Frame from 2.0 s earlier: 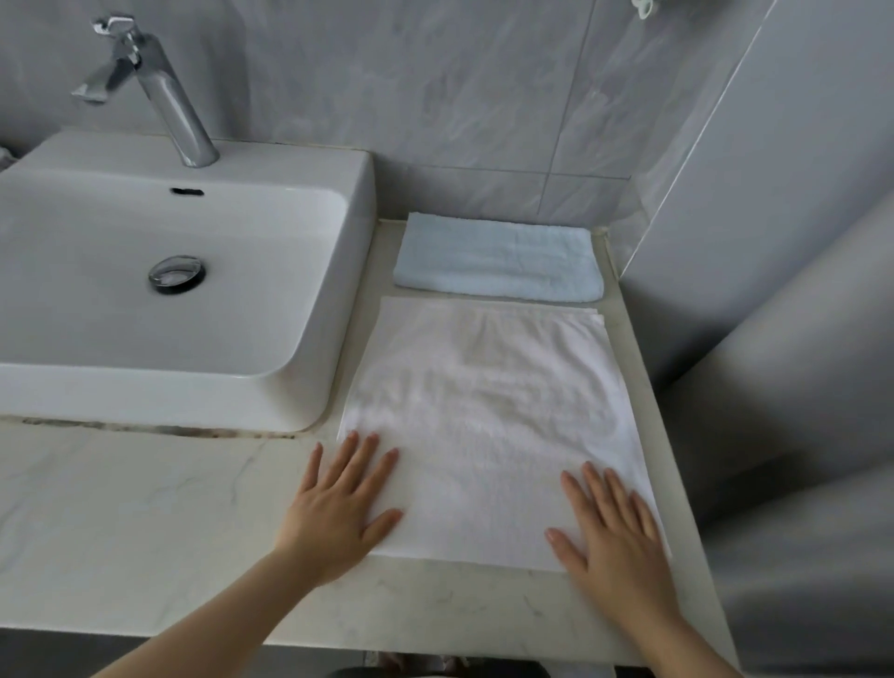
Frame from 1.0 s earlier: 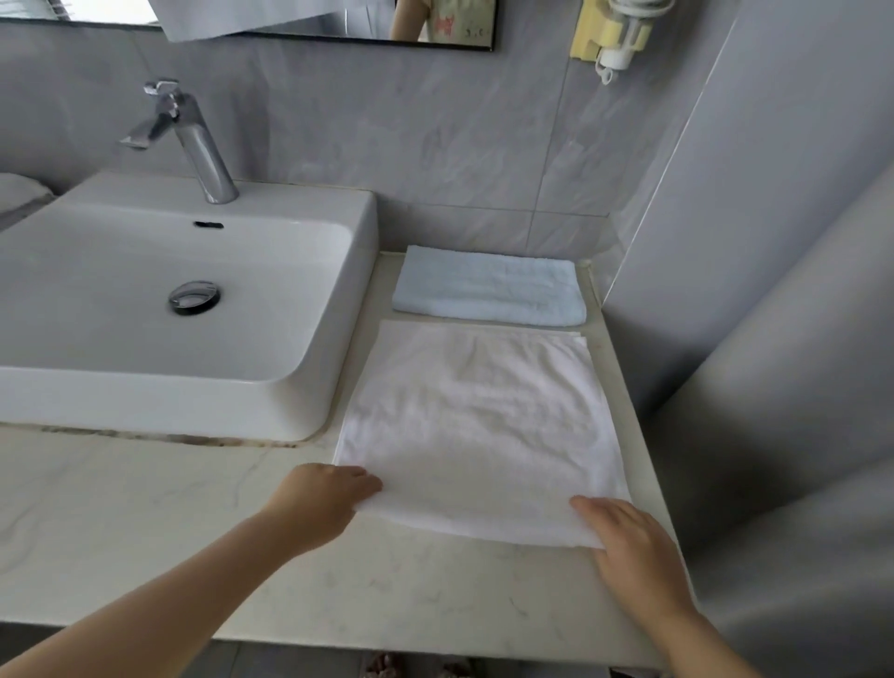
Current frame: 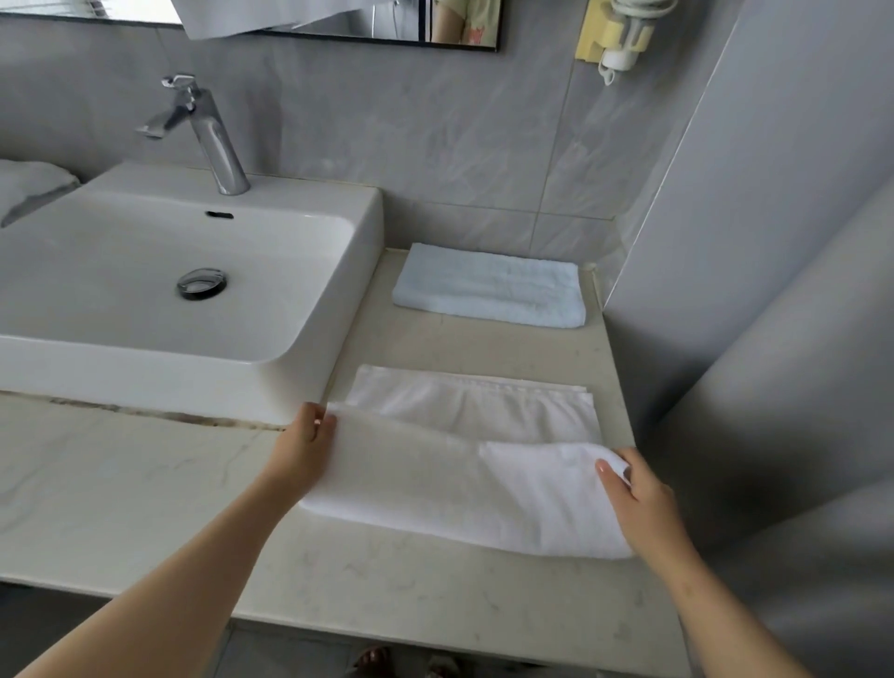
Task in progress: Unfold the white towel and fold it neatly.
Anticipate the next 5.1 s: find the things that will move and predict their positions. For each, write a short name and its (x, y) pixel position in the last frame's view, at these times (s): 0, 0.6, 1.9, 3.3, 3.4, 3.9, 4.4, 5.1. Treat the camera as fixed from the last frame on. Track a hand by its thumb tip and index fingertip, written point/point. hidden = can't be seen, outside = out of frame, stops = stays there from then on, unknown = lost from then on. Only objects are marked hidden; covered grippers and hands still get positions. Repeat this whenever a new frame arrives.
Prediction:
plain white towel: (472, 468) (481, 449) (485, 445) (480, 453) (477, 453) (487, 392) (495, 289) (494, 276)
left hand: (327, 411)/(329, 419) (337, 369)/(340, 379) (439, 391)/(440, 372) (384, 440)/(332, 415) (384, 434)/(337, 425) (375, 342)/(366, 353) (395, 248)/(384, 262) (405, 250)/(396, 263)
right hand: (599, 462)/(604, 474) (608, 417)/(610, 415) (536, 405)/(533, 385) (568, 459)/(610, 442) (565, 455)/(623, 439) (593, 382)/(603, 392) (587, 282)/(596, 293) (581, 274)/(587, 283)

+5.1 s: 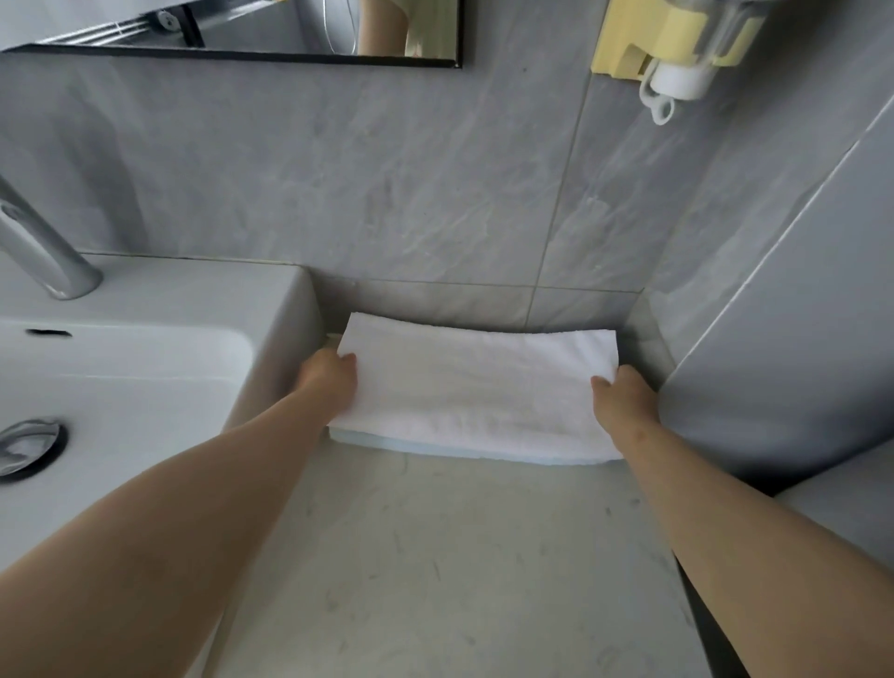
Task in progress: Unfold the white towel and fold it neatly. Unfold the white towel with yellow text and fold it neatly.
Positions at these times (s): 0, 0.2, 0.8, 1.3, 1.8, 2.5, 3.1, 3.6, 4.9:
plain white towel: (478, 389) (479, 390) (478, 391) (437, 418) stops
left hand: (346, 352)/(337, 365) (348, 358)/(337, 372) (349, 366)/(333, 349) (282, 379)/(288, 338) outside unknown
right hand: (601, 375)/(609, 383) (600, 383)/(610, 389) (586, 388)/(618, 359) (435, 407)/(453, 348) outside outside outside outside unknown

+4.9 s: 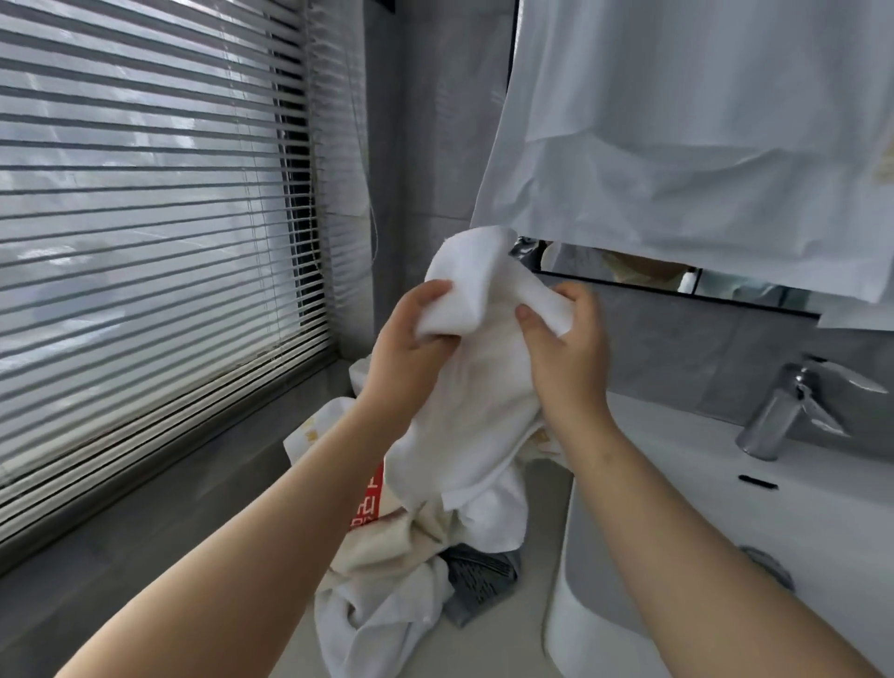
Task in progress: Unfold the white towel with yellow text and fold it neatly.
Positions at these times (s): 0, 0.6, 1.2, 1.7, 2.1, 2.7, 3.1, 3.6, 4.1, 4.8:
white towel with yellow text: (472, 384) (731, 512) outside outside outside outside outside outside outside outside
left hand: (453, 333)/(453, 283) (739, 426)/(739, 374) outside outside outside outside outside outside outside outside
right hand: (520, 303)/(543, 292) (875, 425)/outside unknown

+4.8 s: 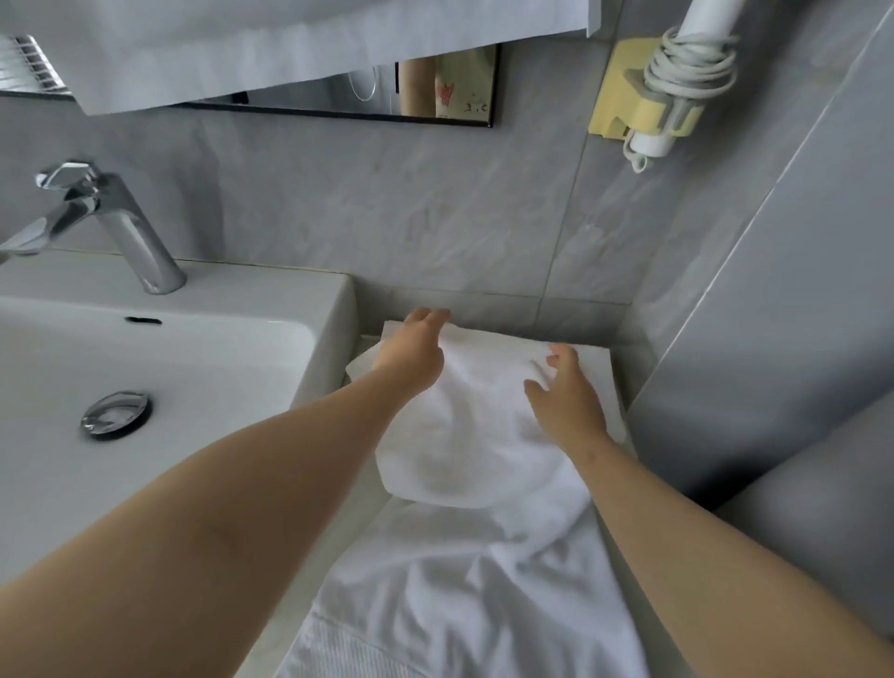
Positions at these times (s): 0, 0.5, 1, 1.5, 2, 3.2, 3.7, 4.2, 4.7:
white towel with yellow text: (482, 496) (482, 516) (477, 567) (469, 576) (478, 578) (456, 540) (465, 505) (475, 485) (477, 504)
left hand: (426, 342)/(447, 310) (445, 464)/(449, 422) (385, 592)/(394, 582) (348, 619)/(364, 611) (419, 616)/(417, 547) (385, 419)/(396, 413) (374, 390)/(378, 377) (364, 335)/(385, 325) (427, 397)/(423, 368)
right hand: (531, 378)/(547, 345) (530, 473)/(533, 438) (513, 673)/(517, 609) (514, 638)/(512, 622) (556, 620)/(554, 590) (562, 437)/(553, 438) (550, 401)/(576, 386) (604, 384)/(584, 356) (551, 414)/(548, 392)

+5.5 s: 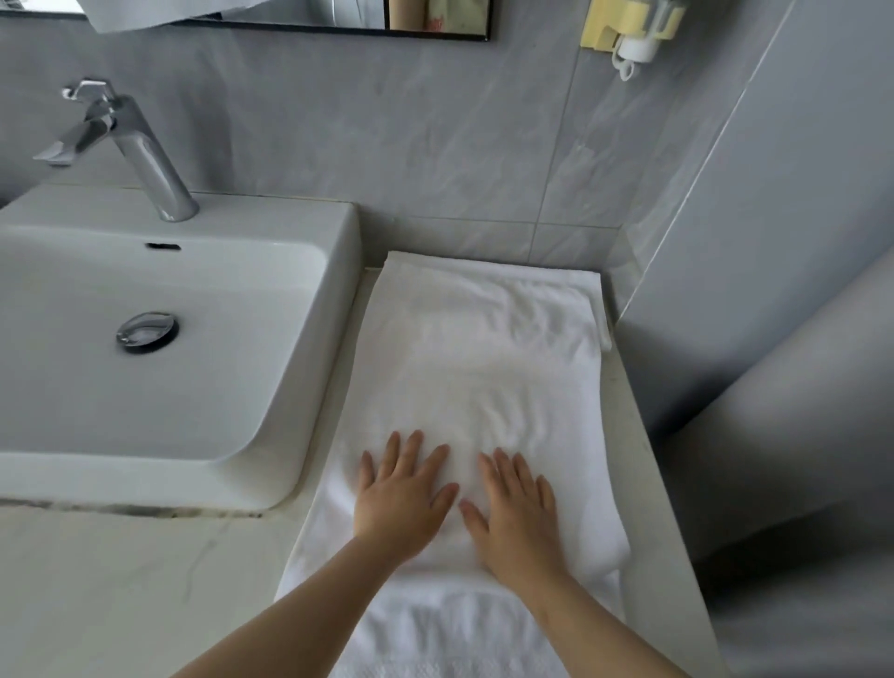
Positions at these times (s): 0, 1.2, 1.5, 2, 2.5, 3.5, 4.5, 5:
white towel with yellow text: (478, 433) (454, 519) (456, 518) (464, 524) (459, 539) (446, 556) (481, 449) (478, 433)
left hand: (459, 475)/(442, 432) outside outside outside/(301, 673) (277, 646)/(250, 674) (289, 551)/(265, 594) (354, 334)/(352, 335) (366, 319)/(364, 321)
right hand: (465, 503)/(482, 481) outside/(510, 653) outside outside outside (634, 632)/(637, 655) (618, 360)/(630, 380) (590, 339)/(599, 355)

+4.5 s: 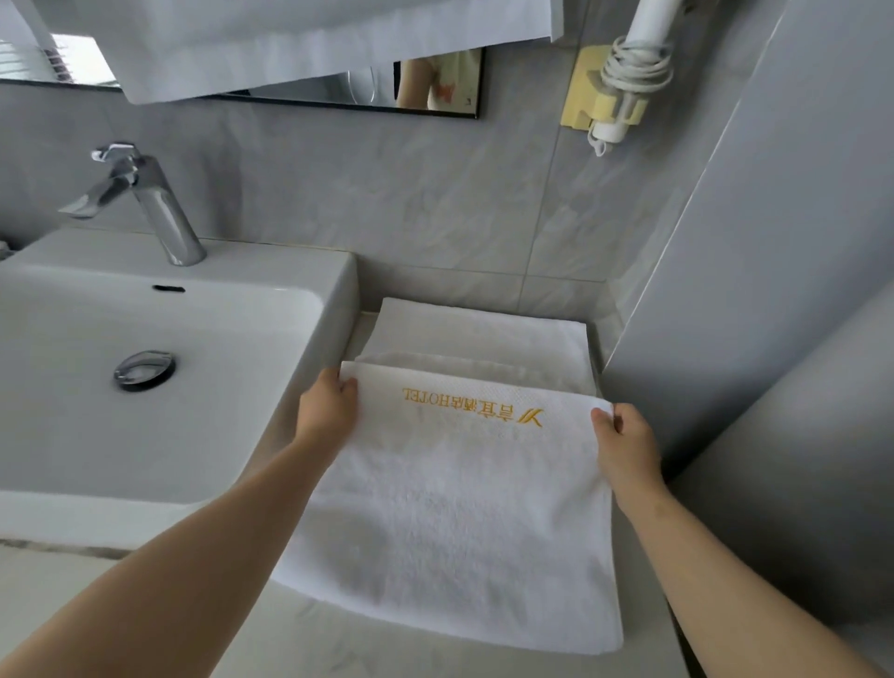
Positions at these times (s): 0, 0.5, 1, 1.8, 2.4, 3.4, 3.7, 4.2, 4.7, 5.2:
white towel with yellow text: (464, 496) (463, 480) (461, 478) (471, 442) (490, 459) (498, 459) (485, 508) (476, 483) stops
left hand: (345, 377)/(343, 378) (358, 362)/(356, 364) (371, 358)/(361, 356) (344, 310)/(339, 302) (343, 326)/(338, 316) (360, 340)/(352, 334) (367, 359)/(373, 368) (369, 365)/(369, 368) (440, 416)/(439, 374) (410, 539)/(384, 469)
right hand: (599, 410)/(609, 431) (575, 388)/(583, 404) (554, 394)/(553, 390) (615, 350)/(624, 360) (643, 340)/(660, 332) (673, 324)/(681, 322) (631, 371)/(618, 370) (597, 385)/(597, 381) (523, 423)/(529, 390) (524, 536)/(528, 523)

